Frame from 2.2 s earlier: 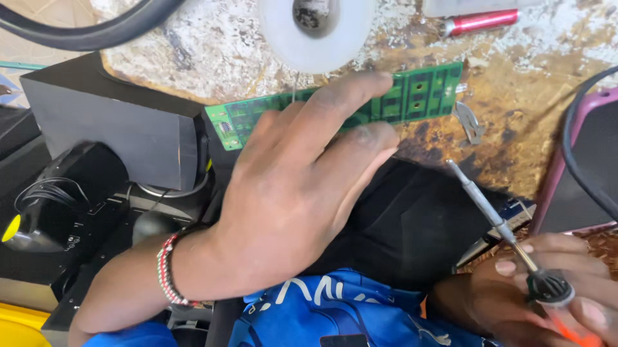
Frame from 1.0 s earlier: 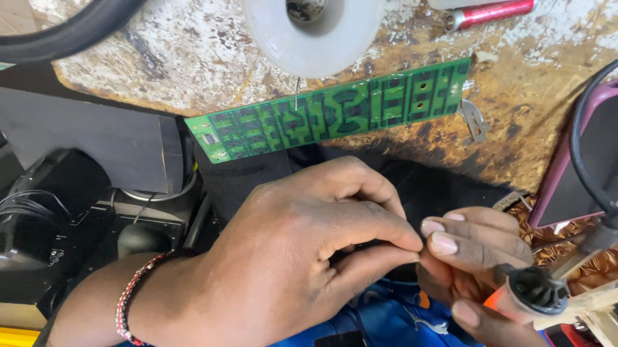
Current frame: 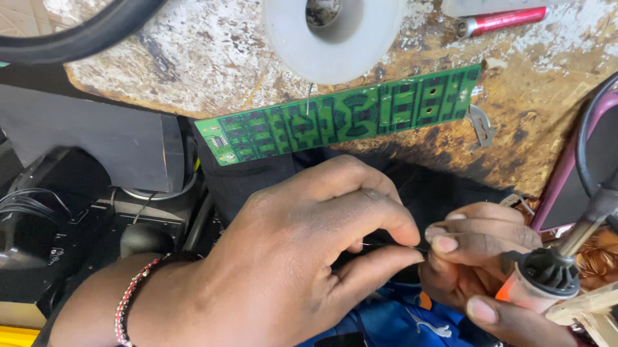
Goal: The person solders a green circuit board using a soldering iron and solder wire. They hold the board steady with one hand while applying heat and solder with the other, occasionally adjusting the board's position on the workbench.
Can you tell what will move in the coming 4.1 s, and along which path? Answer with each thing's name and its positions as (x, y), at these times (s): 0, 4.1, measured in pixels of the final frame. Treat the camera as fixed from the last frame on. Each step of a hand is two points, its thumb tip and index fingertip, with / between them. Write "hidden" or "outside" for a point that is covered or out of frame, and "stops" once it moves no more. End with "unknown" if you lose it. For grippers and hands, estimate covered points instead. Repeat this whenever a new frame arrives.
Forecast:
green circuit board: (340, 116) (394, 109)
soldering iron: (562, 255) (532, 256)
left hand: (417, 258)/(411, 243) (378, 134)/(377, 151)
right hand: (429, 257)/(444, 249) (575, 240)/(602, 245)

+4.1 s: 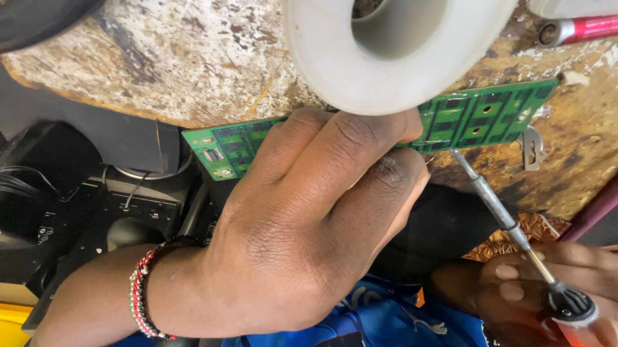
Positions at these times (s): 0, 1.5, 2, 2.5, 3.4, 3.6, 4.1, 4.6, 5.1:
green circuit board: (425, 125) (419, 124) (417, 123) (418, 119) (417, 116) (414, 115) stops
soldering iron: (543, 273) (550, 276) (545, 277) (529, 269) (529, 268) (531, 269) (524, 267) stops
left hand: (406, 162)/(402, 181) (381, 141)/(379, 177) (378, 140)/(360, 193) (400, 139)/(373, 178) (401, 138)/(369, 174) (397, 138)/(369, 174) (399, 137)/(370, 177) (397, 139)/(362, 180) (395, 141)/(370, 172)
right hand: (592, 260)/outside (565, 337)/(575, 307) (568, 318)/(559, 305) (516, 313)/(524, 292) (538, 307)/(531, 275) (551, 346)/(517, 301) (483, 301)/(495, 289) (504, 319)/(489, 293) (491, 318)/(489, 288)

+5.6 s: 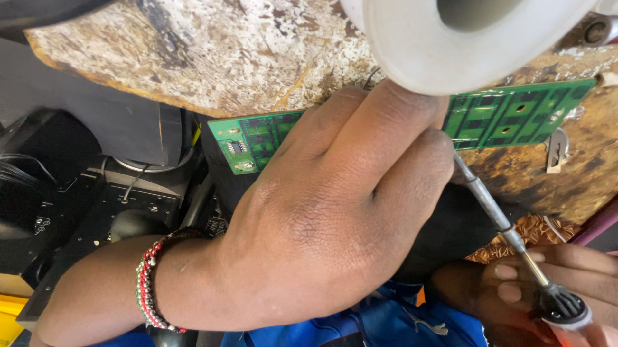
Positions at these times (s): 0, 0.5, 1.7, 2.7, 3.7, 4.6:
right hand: (516, 315)/(505, 294) (532, 337)/(504, 296) (498, 322)/(500, 293) (496, 314)/(502, 291) (514, 320)/(505, 294) (505, 321)/(508, 291)

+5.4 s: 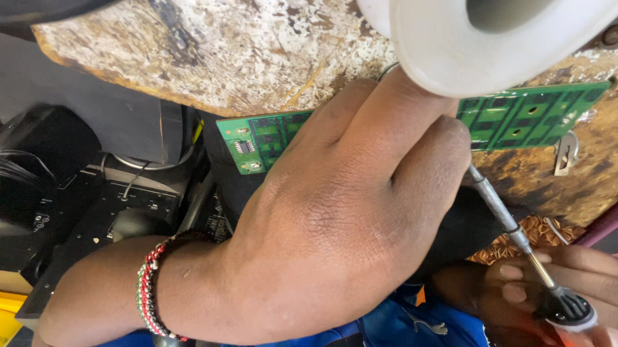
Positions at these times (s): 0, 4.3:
green circuit board: (475, 121) (489, 122)
soldering iron: (543, 273) (566, 271)
left hand: (439, 158)/(411, 188) (429, 186)/(402, 206)
right hand: (503, 322)/(504, 292) (554, 285)/(546, 307)

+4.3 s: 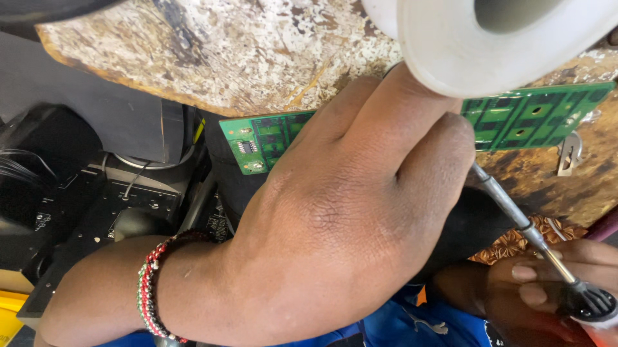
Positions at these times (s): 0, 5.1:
green circuit board: (481, 121) (526, 223)
left hand: (423, 184)/(396, 204) (456, 235)/(414, 237)

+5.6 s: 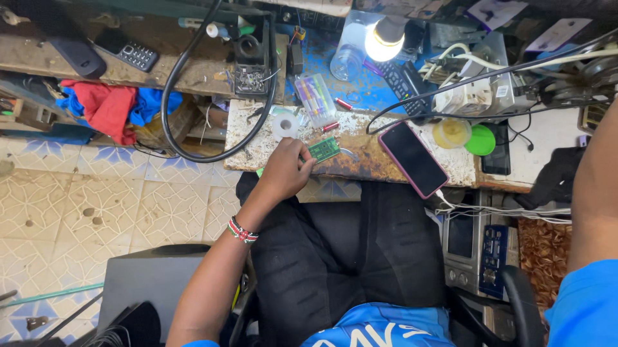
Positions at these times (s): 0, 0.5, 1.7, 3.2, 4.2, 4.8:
green circuit board: (319, 151) (315, 152) (306, 133) (306, 137) stops
short thin piece of wire: hidden hidden (343, 159) (325, 158) hidden hidden
left hand: (314, 166)/(308, 167) (312, 166)/(306, 167) (304, 143)/(297, 141) (303, 155)/(295, 147) stops

